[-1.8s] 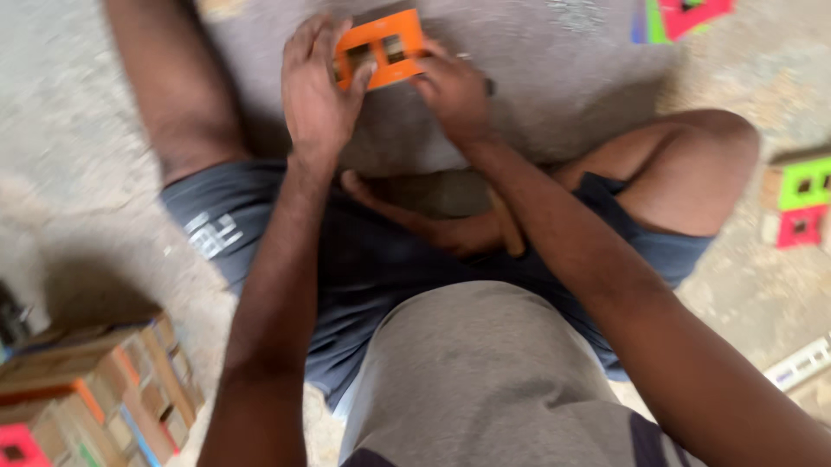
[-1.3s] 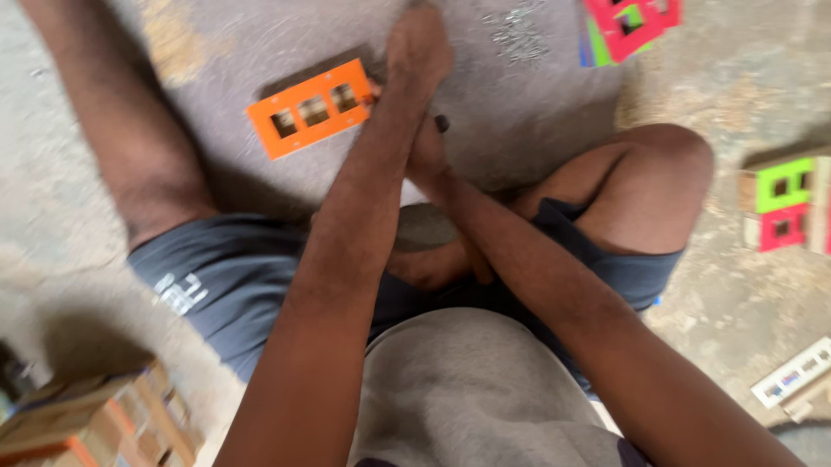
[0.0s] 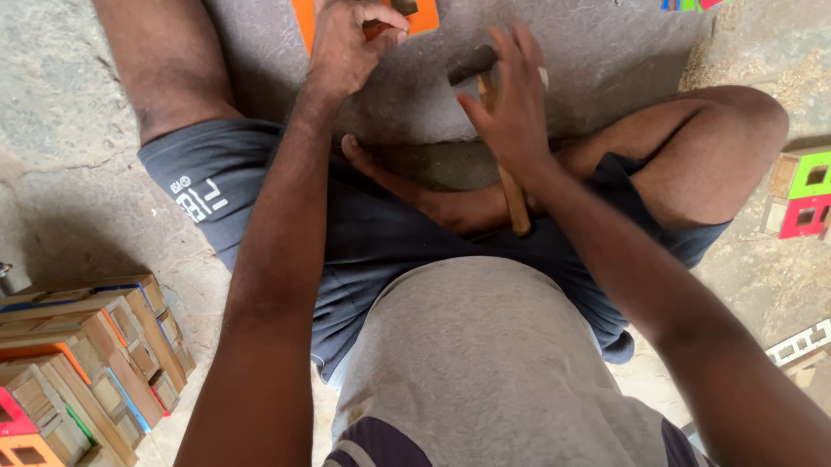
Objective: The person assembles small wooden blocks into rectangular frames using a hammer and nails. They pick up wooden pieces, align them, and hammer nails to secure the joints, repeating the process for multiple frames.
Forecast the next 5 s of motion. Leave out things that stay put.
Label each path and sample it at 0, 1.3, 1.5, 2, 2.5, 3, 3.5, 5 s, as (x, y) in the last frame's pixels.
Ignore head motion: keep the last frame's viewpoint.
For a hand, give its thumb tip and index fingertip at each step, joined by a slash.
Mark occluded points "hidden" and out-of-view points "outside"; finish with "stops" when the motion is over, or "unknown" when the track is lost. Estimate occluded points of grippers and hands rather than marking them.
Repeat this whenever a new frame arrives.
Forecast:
orange three-hole plate on wooden frame: (377, 10) (381, 4) (368, 2) (370, 4) (433, 36) hidden hidden outside
hammer with wooden handle: (497, 136) (532, 78) (515, 124) (500, 121) (484, 128) hidden hidden (482, 85)
left hand: (404, 33)/(404, 25) (398, 41)/outside (347, 50)/outside (343, 55)/outside unknown
right hand: (465, 94)/(497, 32) (511, 120)/(525, 116) (497, 151)/(505, 154) (496, 143)/(517, 96) (582, 356)/(600, 356) (511, 397)/(536, 401) (509, 389)/(533, 391) (483, 86)/(484, 35)

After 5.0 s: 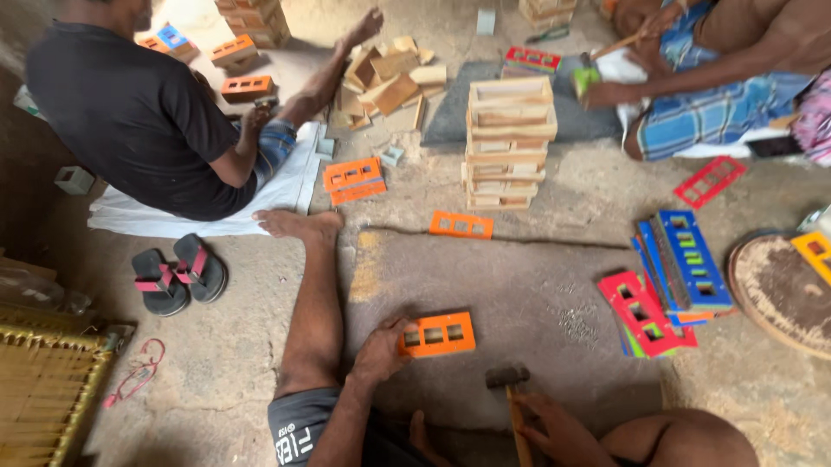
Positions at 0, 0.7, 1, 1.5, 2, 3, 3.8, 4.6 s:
orange three-hole plate on wooden frame: (435, 335) (459, 331) (456, 333) (456, 333) (456, 333) (433, 352) hidden (464, 330)
hammer with wooden handle: (517, 418) (528, 423) (532, 430) (534, 433) (532, 427) (480, 380) (602, 445) (511, 437)
left hand: (410, 355)/(413, 325) (490, 331)/(487, 307) (553, 312)/(552, 309) (560, 306)/(557, 300) (401, 341)/(401, 331) (440, 355)/(428, 351) unknown
right hand: (519, 419)/(517, 382) (517, 450)/(511, 431) (515, 449)/(507, 430) (514, 445)/(506, 426) (523, 434)/(515, 403) (486, 410)/(494, 394) (541, 444)/(535, 416) (493, 384)/(496, 384)

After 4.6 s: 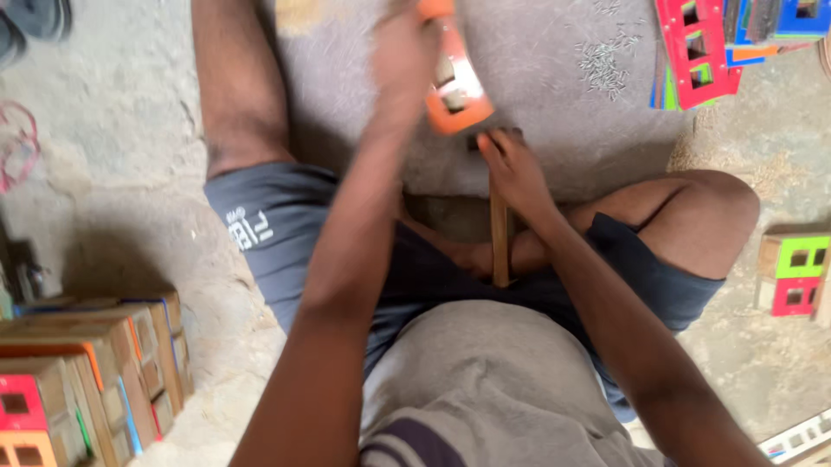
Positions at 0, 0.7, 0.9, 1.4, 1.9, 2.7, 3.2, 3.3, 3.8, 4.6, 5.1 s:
orange three-hole plate on wooden frame: (449, 71) (424, 81) (424, 81) (424, 81) (424, 81) (426, 88) (437, 76) (442, 74) stops
hammer with wooden handle: (499, 201) (498, 200) (491, 200) (513, 187) (513, 170) (660, 164) (559, 177) (530, 204) (513, 205) (506, 210) (513, 195)
left hand: (434, 32)/(430, 20) (572, 27)/(571, 11) (555, 35)/(552, 28) (392, 79)/(397, 77) (452, 100)/(451, 90) (441, 110)/(432, 74) (461, 98)/(454, 55) (498, 87)/(488, 40) (560, 94)/(556, 85) (574, 117)/(578, 108) (401, 100)/(398, 92)
right hand: (481, 143)/(484, 142) (480, 210)/(493, 167) (476, 197)/(486, 149) (497, 178)/(499, 143) (502, 187)/(507, 190) (576, 182)/(598, 148) (540, 201)/(542, 206) (521, 222)/(527, 227) (496, 210)/(501, 222) (490, 215)/(499, 218) (510, 209)/(501, 212)

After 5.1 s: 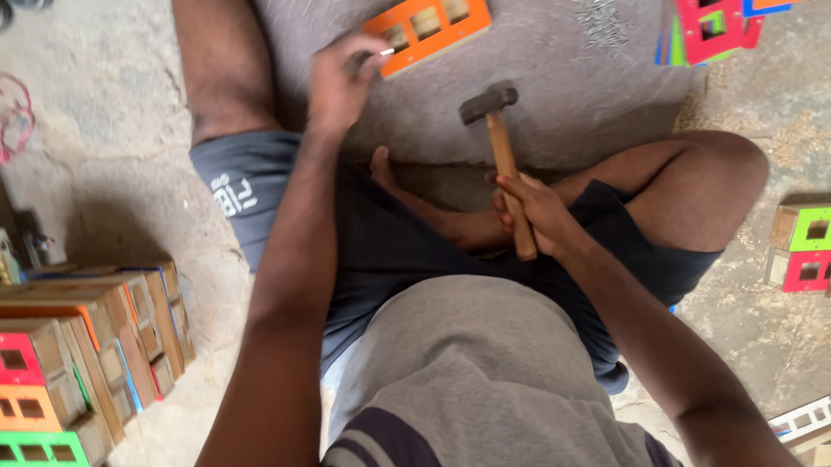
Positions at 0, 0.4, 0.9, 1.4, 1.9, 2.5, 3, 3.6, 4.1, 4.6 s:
orange three-hole plate on wooden frame: (426, 23) (424, 38) (416, 41) (422, 47) (434, 19) outside outside outside stops
hammer with wooden handle: (504, 158) (497, 152) (469, 95) (602, 201) (499, 146) (497, 184) (497, 184) (497, 184) (496, 172) (490, 169)
left hand: (385, 58)/(382, 49) (408, 65)/(408, 55) (413, 66)/(412, 58) (402, 80)/(390, 38) (409, 67)/outside (411, 123)/(398, 102) (402, 134)/(397, 102) (374, 106)/(367, 73) (374, 78)/(369, 40) (378, 55)/(373, 23)
right hand: (500, 173)/(493, 177) (489, 178)/(496, 186) (471, 133)/(483, 124) (479, 149)/(485, 120) (493, 175)/(518, 147) (812, 201)/outside (779, 262)/(830, 254) (775, 219)/(824, 220) (500, 108)/(504, 102) outside

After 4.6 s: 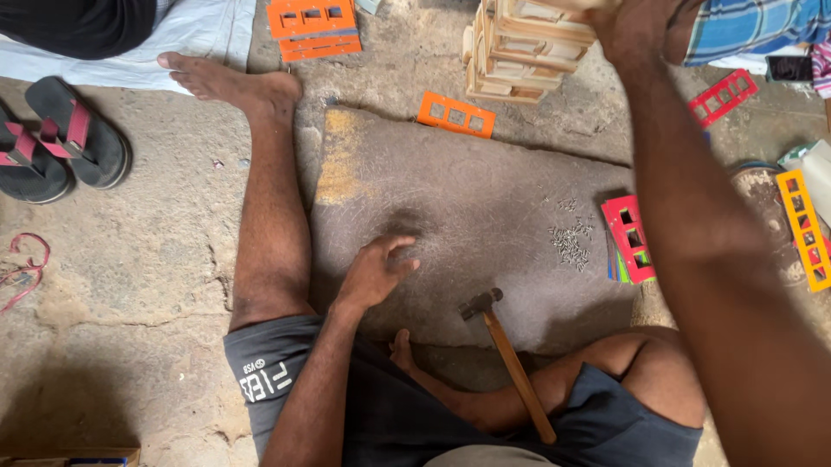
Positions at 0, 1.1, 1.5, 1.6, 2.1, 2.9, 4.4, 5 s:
hammer with wooden handle: (509, 359) (571, 332) (520, 305) (534, 320) (556, 281) (529, 353) stops
rectangular wooden frame box: (552, 8) (435, 263) (436, 262) (435, 274) (421, 269) (434, 274) (436, 276) (430, 261)
red three-hole plate: (631, 239) (631, 239) (631, 239) (631, 239) (631, 239) (631, 239) (435, 270) (428, 254)
left hand: (418, 263)/(411, 238) (433, 261)/(409, 243) (437, 257)/(412, 231) (447, 266)/(431, 233) (454, 293)/(421, 243) (407, 243)/(396, 223) (394, 296)/(401, 255) (384, 275)/(386, 257)
right hand: (562, 11)/outside (541, 342)/(590, 299) (529, 357)/(539, 312) (534, 376)/(550, 334) (531, 298)/(558, 265) (624, 292)/(638, 280) (465, 296)/(465, 251) (459, 274)/(468, 254)

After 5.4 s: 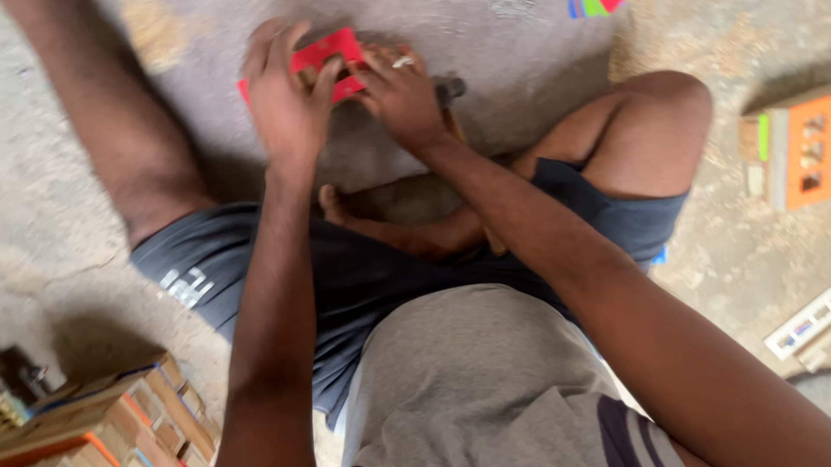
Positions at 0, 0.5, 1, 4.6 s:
hammer with wooden handle: (461, 149) (461, 149) (461, 149) (418, 91)
red three-hole plate: (306, 73) (322, 49) (305, 65) hidden
left hand: (337, 71)/(304, 34) outside (332, 43)/(340, 32) unknown
right hand: (342, 91)/(344, 55) (344, 88)/(334, 35) (345, 94)/(345, 55) (419, 123)/(426, 99)

